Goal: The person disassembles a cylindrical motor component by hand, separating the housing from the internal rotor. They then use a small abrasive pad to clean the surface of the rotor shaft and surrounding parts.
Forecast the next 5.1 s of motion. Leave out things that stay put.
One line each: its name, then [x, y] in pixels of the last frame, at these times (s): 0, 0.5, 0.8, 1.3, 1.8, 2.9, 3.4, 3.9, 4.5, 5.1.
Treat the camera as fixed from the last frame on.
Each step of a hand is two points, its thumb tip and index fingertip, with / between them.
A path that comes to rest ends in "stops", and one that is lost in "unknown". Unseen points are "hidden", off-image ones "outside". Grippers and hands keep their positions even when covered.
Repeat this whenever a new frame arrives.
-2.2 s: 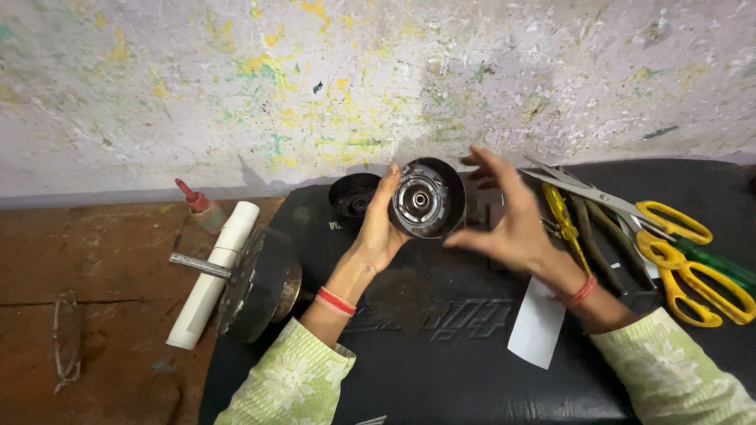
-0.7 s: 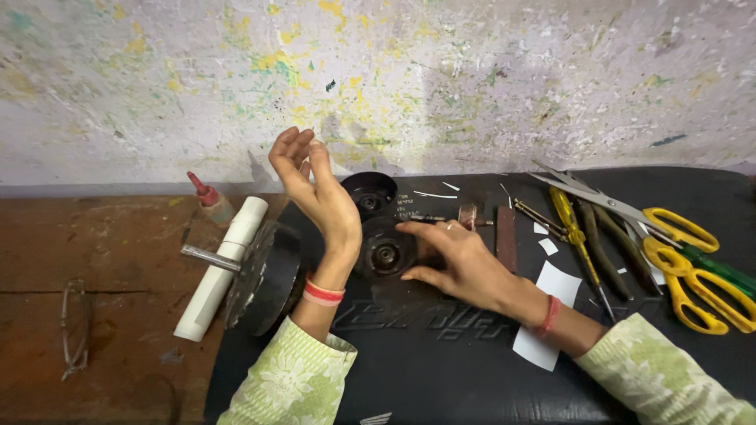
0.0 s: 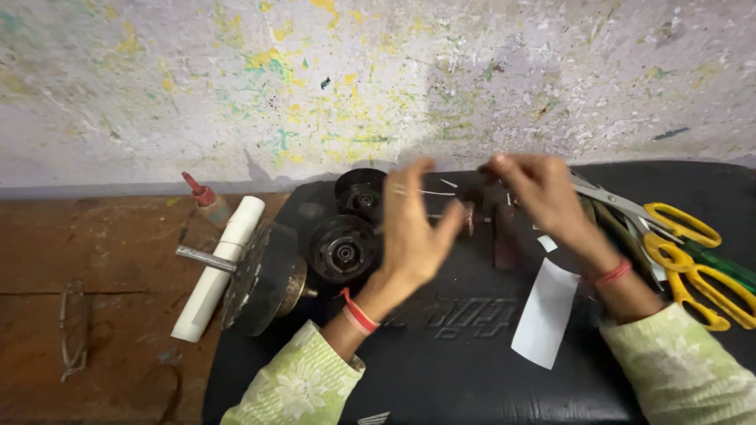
brown sandpaper piece with green backing: [504, 237] [504, 237] [504, 237] [504, 237] [553, 248] [527, 180] [480, 165] [479, 162] [483, 166] [481, 176]
left hand: [454, 202]/[424, 160] [471, 244]/[449, 185] [470, 242]/[447, 184] [472, 244]/[456, 186] [472, 242]/[455, 190] [479, 194]/[473, 166] [472, 206]/[463, 162] [467, 202]/[464, 158] [471, 201]/[472, 158] [463, 197]/[468, 158]
right hand: [499, 159]/[489, 170] [489, 186]/[492, 167] [482, 201]/[487, 187] [502, 220]/[529, 212] [498, 250]/[508, 212] [498, 178]/[502, 161] [472, 194]/[474, 173] [472, 194]/[474, 168] [480, 190]/[478, 168] [478, 190]/[476, 168]

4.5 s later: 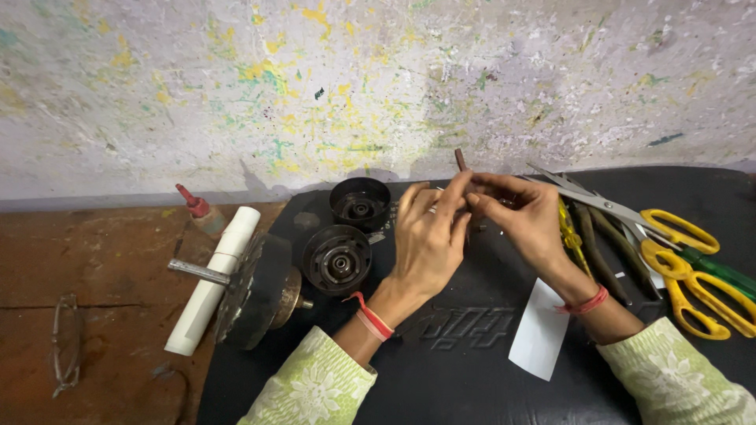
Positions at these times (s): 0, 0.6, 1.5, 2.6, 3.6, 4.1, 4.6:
small reddish rotor with metal shaft: [471, 227] [471, 227] [471, 227] [471, 227] [471, 227] [461, 229] [455, 228]
brown sandpaper piece with green backing: [464, 185] [463, 194] [474, 197] [463, 195] [469, 189] [501, 176] [464, 202]
left hand: [467, 211]/[466, 169] [459, 206]/[462, 168] [450, 207]/[449, 177] [442, 196]/[445, 182] [460, 197]/[453, 181] [469, 251]/[459, 211] [468, 247]/[449, 183]
right hand: [476, 199]/[474, 177] [474, 199]/[472, 177] [494, 192]/[478, 180] [478, 201]/[475, 174] [478, 196]/[476, 191] [507, 171]/[505, 161] [472, 208]/[463, 185]

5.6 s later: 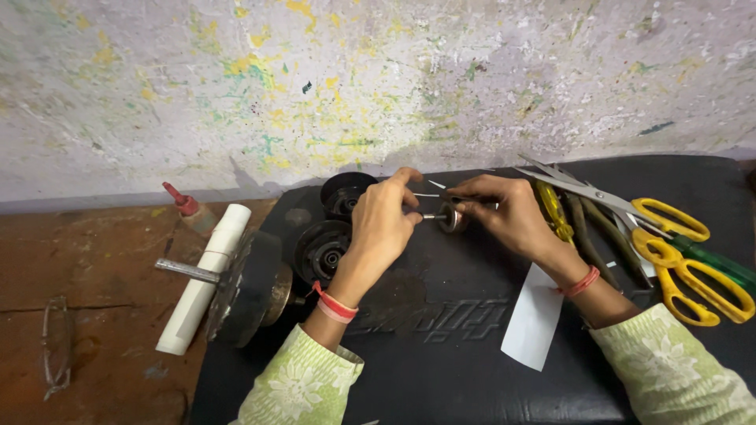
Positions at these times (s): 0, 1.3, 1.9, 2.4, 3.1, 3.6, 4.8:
brown sandpaper piece with green backing: [464, 202] [463, 202] [457, 197] [453, 196] [444, 214] [452, 208] [466, 200]
left hand: [418, 217]/[418, 178] [461, 239]/[436, 185] [458, 231]/[442, 195] [456, 235]/[432, 185] [453, 236]/[432, 178] [454, 245]/[435, 180] [448, 242]/[438, 183]
right hand: [462, 207]/[452, 190] [460, 209]/[452, 189] [465, 201]/[455, 182] [458, 197]/[451, 189] [446, 231]/[440, 209] [452, 214]/[448, 202] [478, 190]/[463, 188]

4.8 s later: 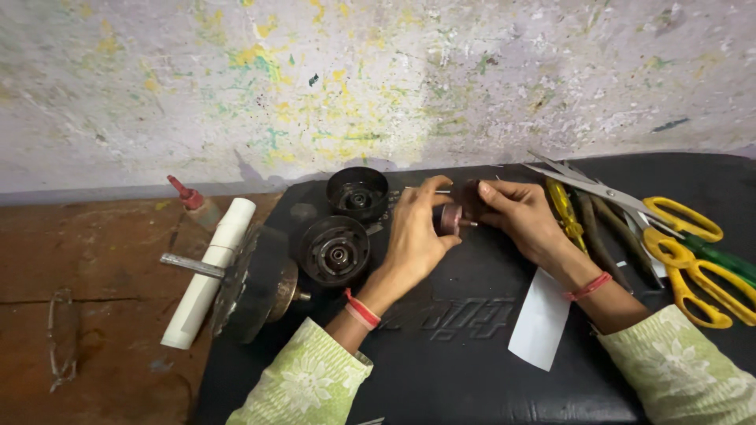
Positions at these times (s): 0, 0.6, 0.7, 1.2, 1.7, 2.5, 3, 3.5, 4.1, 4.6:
brown sandpaper piece with green backing: [474, 197] [456, 210] [455, 210] [456, 212] [457, 212] [455, 215] [457, 216] [463, 206] [476, 198] [475, 195]
right hand: [486, 187]/[471, 185] [459, 219]/[455, 194] [458, 217]/[453, 196] [460, 220]/[453, 200] [460, 221]/[458, 196] [457, 226]/[454, 202] [457, 226]/[456, 203] [459, 212]/[459, 197] [484, 184]/[472, 189] [491, 182]/[473, 187]

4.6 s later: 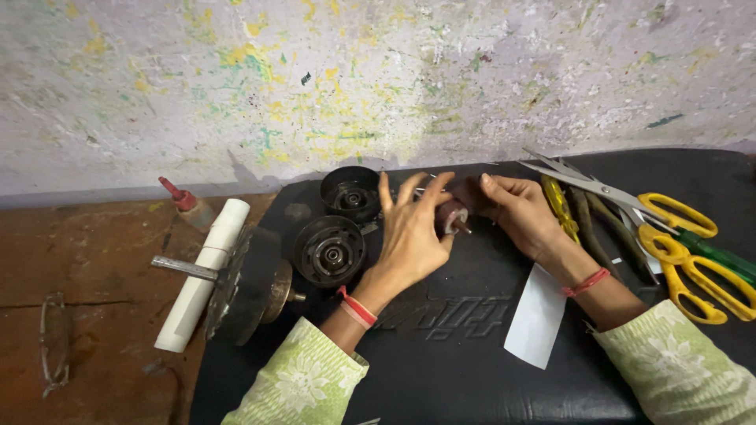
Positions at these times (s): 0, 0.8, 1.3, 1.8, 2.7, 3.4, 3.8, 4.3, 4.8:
brown sandpaper piece with green backing: [471, 194] [473, 194] [487, 184] [484, 188] [474, 192] [476, 192] [467, 197] [457, 196] [467, 196]
left hand: [454, 232]/[449, 172] [451, 224]/[447, 206] [459, 239]/[439, 203] [423, 234]/[430, 187] [437, 220]/[430, 166] [470, 238]/[426, 169] [453, 230]/[432, 180] [462, 229]/[442, 188] [469, 224]/[451, 194]
right hand: [487, 180]/[469, 186] [480, 187]/[468, 182] [503, 167]/[487, 174] [497, 171]/[482, 178] [489, 177]/[473, 183] [492, 176]/[478, 183] [474, 190]/[463, 183] [461, 204]/[458, 182] [467, 199]/[463, 189]

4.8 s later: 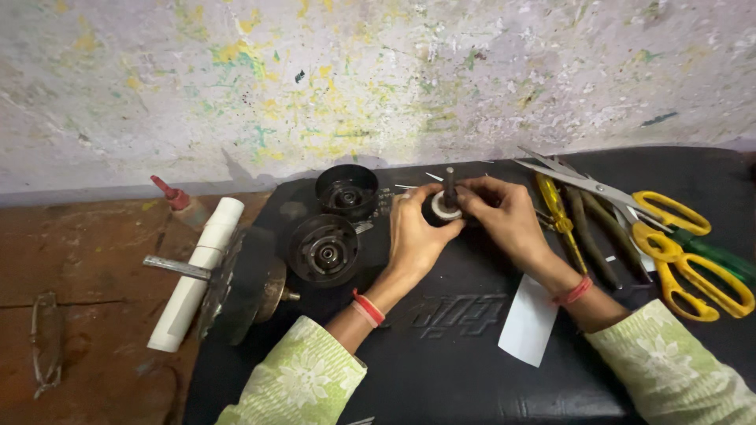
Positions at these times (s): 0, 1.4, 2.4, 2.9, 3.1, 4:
brown sandpaper piece with green backing: [463, 195] [465, 194] [465, 190] [481, 184] [477, 188] [460, 197]
left hand: [465, 222]/[446, 193] [462, 220]/[442, 184] [462, 222]/[442, 184] [455, 227]/[444, 184] [454, 227]/[447, 187] [457, 213]/[399, 153]
right hand: [463, 198]/[459, 187] [465, 198]/[463, 186] [463, 193]/[464, 179] [493, 172]/[482, 166] [486, 179]/[477, 169] [464, 196]/[462, 178]

